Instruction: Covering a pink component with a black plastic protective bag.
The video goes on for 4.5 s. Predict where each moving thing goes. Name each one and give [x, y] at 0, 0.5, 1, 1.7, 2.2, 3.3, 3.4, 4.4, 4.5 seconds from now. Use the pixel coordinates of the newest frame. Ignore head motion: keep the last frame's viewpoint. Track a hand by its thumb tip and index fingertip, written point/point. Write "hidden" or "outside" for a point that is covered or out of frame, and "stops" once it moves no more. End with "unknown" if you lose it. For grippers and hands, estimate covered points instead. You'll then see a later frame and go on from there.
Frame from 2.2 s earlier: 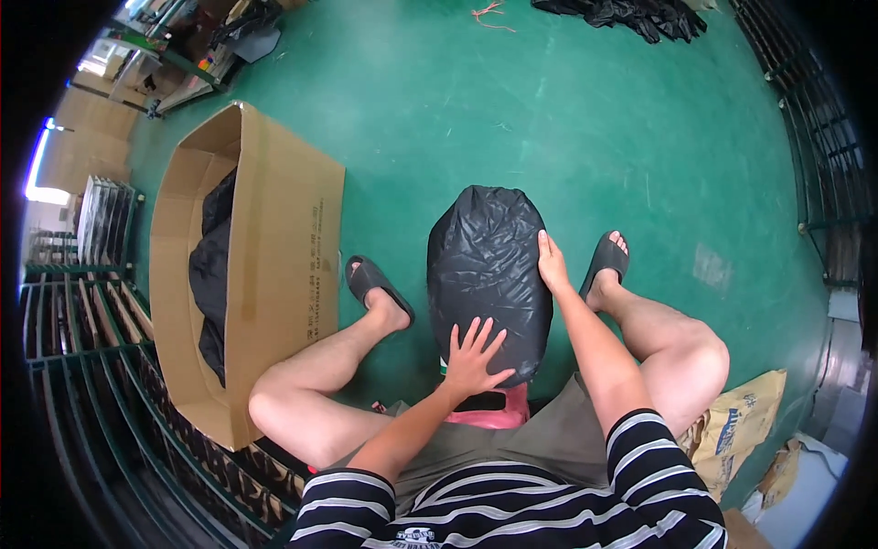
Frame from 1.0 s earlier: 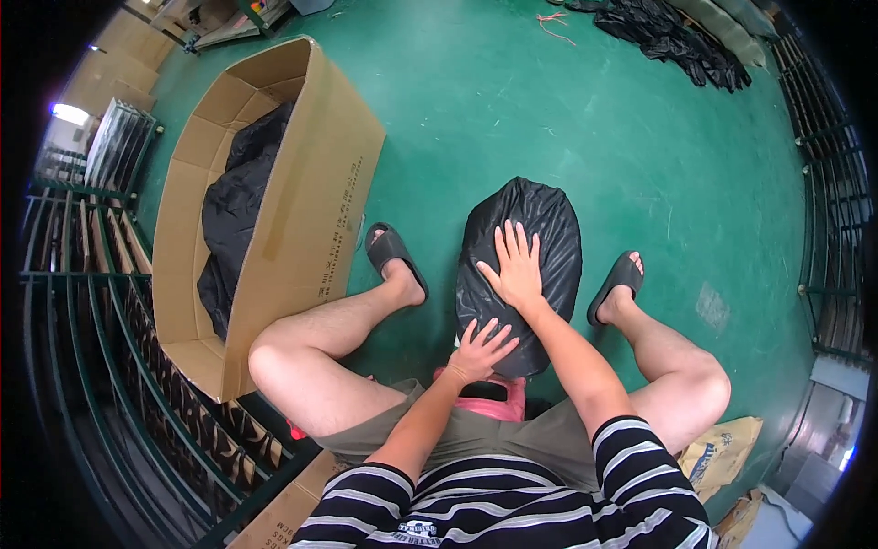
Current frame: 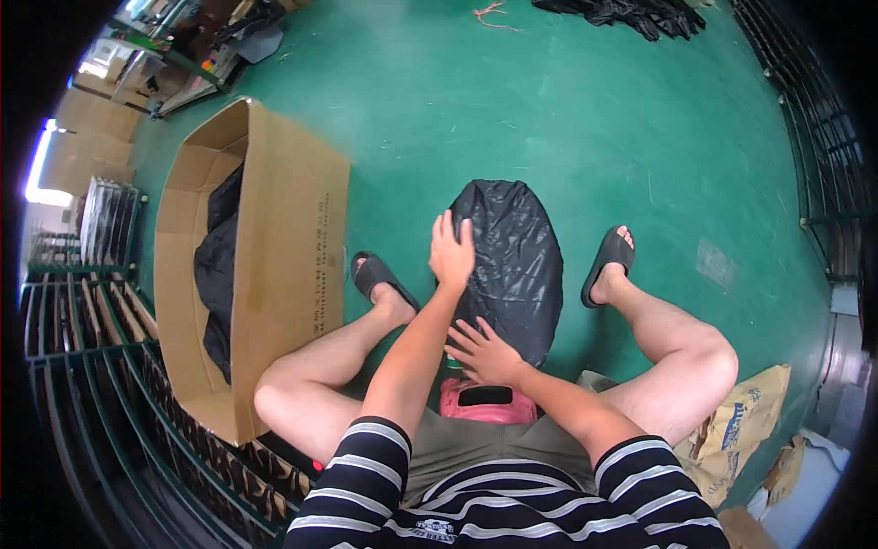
left hand: [468, 224]/[445, 212] [459, 228]/[442, 217] [527, 242]/[534, 210] [533, 233]/[532, 195] [507, 290]/[504, 254] [486, 374]/[493, 325] [485, 375]/[493, 326] [473, 368]/[498, 342] [474, 365]/[498, 341]
right hand: [466, 372]/[448, 347] [469, 378]/[449, 353] [470, 380]/[447, 354] [468, 380]/[447, 355] [468, 377]/[447, 349] [505, 376]/[498, 320] [505, 377]/[497, 321] [524, 379]/[507, 337] [525, 369]/[507, 336]

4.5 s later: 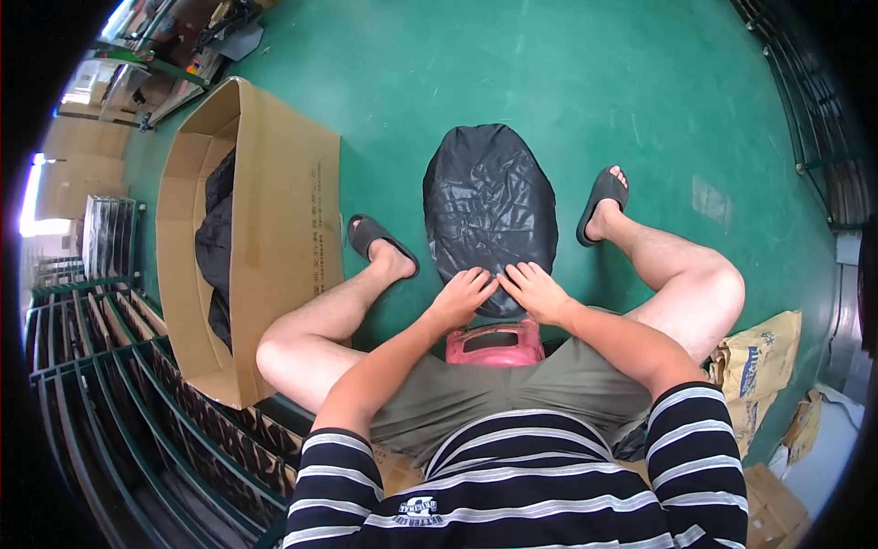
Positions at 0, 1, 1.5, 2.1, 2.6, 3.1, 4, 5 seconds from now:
left hand: [474, 310]/[496, 282] [464, 311]/[494, 288] [477, 265]/[474, 258] [484, 265]/[479, 267] [485, 267]/[479, 267] [486, 266]/[479, 267] [483, 265]/[477, 267] [484, 287]/[483, 273]
right hand: [527, 311]/[505, 276] [507, 240]/[518, 261] [504, 247]/[524, 265] [513, 292]/[499, 238] [528, 276]/[519, 254] [533, 276]/[530, 258] [541, 281]/[534, 260] [521, 272]/[521, 256]

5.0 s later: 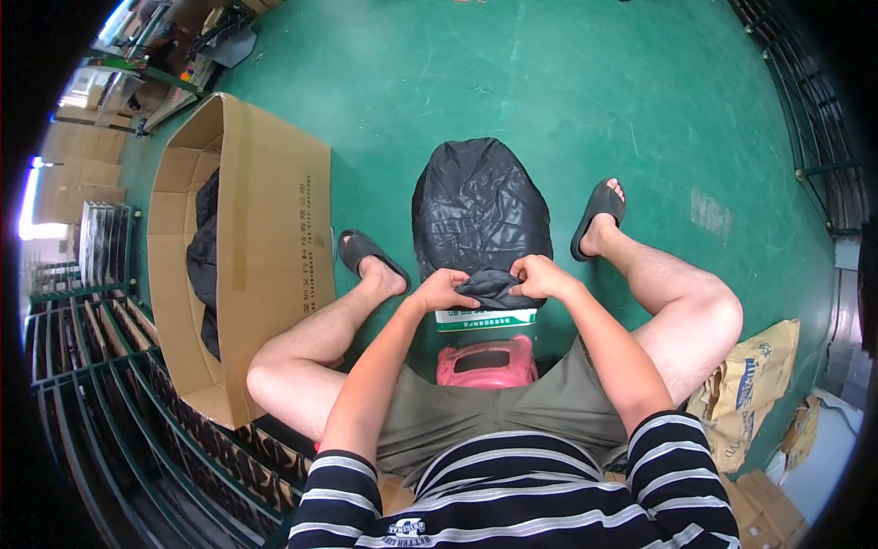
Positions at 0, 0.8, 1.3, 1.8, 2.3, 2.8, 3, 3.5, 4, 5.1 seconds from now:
left hand: [476, 307]/[475, 292] [473, 313]/[480, 294] [473, 314]/[481, 295] [472, 313]/[479, 295] [480, 292]/[478, 292] [480, 294]/[477, 292] [479, 290]/[477, 291] [486, 290]/[470, 292] stops
right hand: [513, 292]/[514, 275] [508, 296]/[506, 292] [506, 314]/[507, 301] [495, 316]/[501, 310] [497, 302]/[499, 293] [502, 291]/[503, 285] [501, 288]/[503, 283] [499, 291]/[503, 290] [503, 296]/[503, 284] [504, 293]/[502, 283]

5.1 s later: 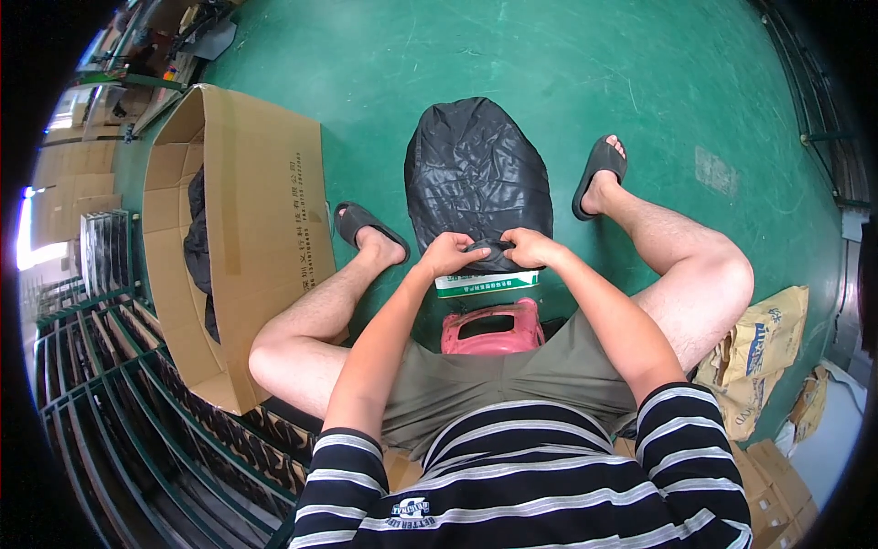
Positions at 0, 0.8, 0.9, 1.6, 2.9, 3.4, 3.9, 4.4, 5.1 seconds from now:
left hand: [486, 254]/[475, 256] [481, 279]/[471, 275] [481, 281]/[472, 277] [480, 288]/[471, 279] [490, 299]/[494, 284] [482, 287]/[480, 264] [471, 281]/[479, 273] [482, 319]/[487, 318] [489, 320]/[500, 293]
right hand: [504, 255]/[502, 245] [510, 272]/[501, 266] [511, 273]/[501, 267] [511, 266]/[508, 265] [523, 281]/[522, 279] [520, 290]/[516, 287] [519, 261]/[517, 258] [521, 281]/[520, 277] [504, 238]/[490, 218]

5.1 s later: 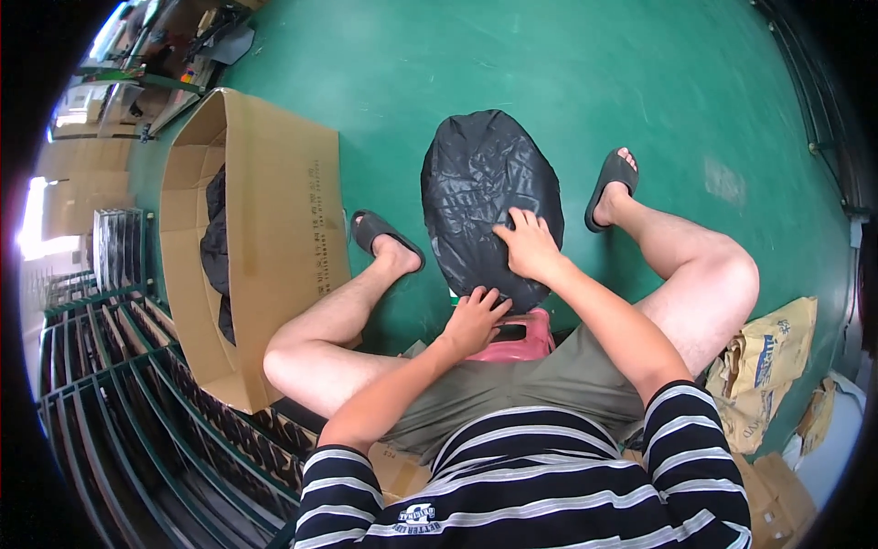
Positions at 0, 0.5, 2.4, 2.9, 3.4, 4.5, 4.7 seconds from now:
oval black plastic cover: [490, 209] [479, 215] [460, 183] stops
crumpled black plastic cover: hidden hidden [631, 368] [632, 364] [642, 371] [429, 98] [428, 85]
left hand: [498, 329]/[509, 303] [505, 230]/[508, 191] [478, 254]/[478, 206] [476, 236]/[482, 208] [481, 245]/[495, 213] [383, 82]/[431, 74] [413, 81]/[408, 63]
right hand: [514, 248]/[501, 229] [511, 339]/[504, 321] [632, 376]/[630, 377] [624, 366]/[624, 368] [651, 376]/[652, 376] [477, 59]/[455, 54] [484, 27]/[461, 43]

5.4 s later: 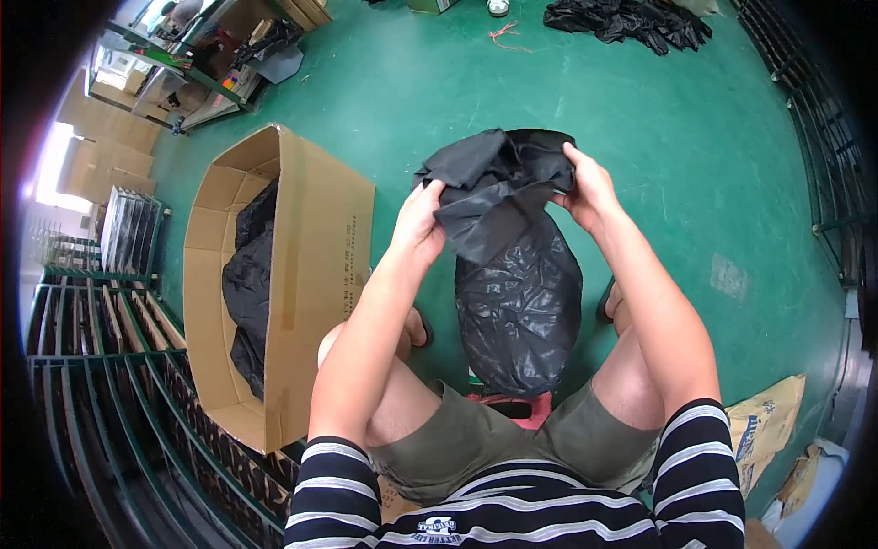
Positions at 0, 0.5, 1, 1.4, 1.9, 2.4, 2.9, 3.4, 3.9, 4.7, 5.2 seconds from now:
crumpled black plastic cover: [495, 187] [500, 154] [486, 186] [439, 171] [470, 253] [473, 251] [530, 238] [525, 242] [542, 289] [516, 298] [493, 280]
left hand: [441, 171]/[453, 168] [358, 155]/[378, 146] [367, 154]/[390, 140] [346, 151]/[376, 123] [436, 201]/[458, 194] [449, 200]/[476, 177] [438, 212]/[454, 199] [424, 227]/[451, 229] [461, 253]/[516, 277] [494, 258]/[508, 268] [402, 165]/[417, 186]
right hand: [567, 143]/[550, 151] [633, 128]/[615, 123] [594, 145]/[582, 152] [538, 175]/[531, 165] [506, 207]/[480, 174] [504, 196]/[487, 229] [569, 215]/[560, 205] [616, 181]/[597, 175] [597, 224]/[570, 225] [565, 299]/[509, 275] [579, 300]/[507, 283]

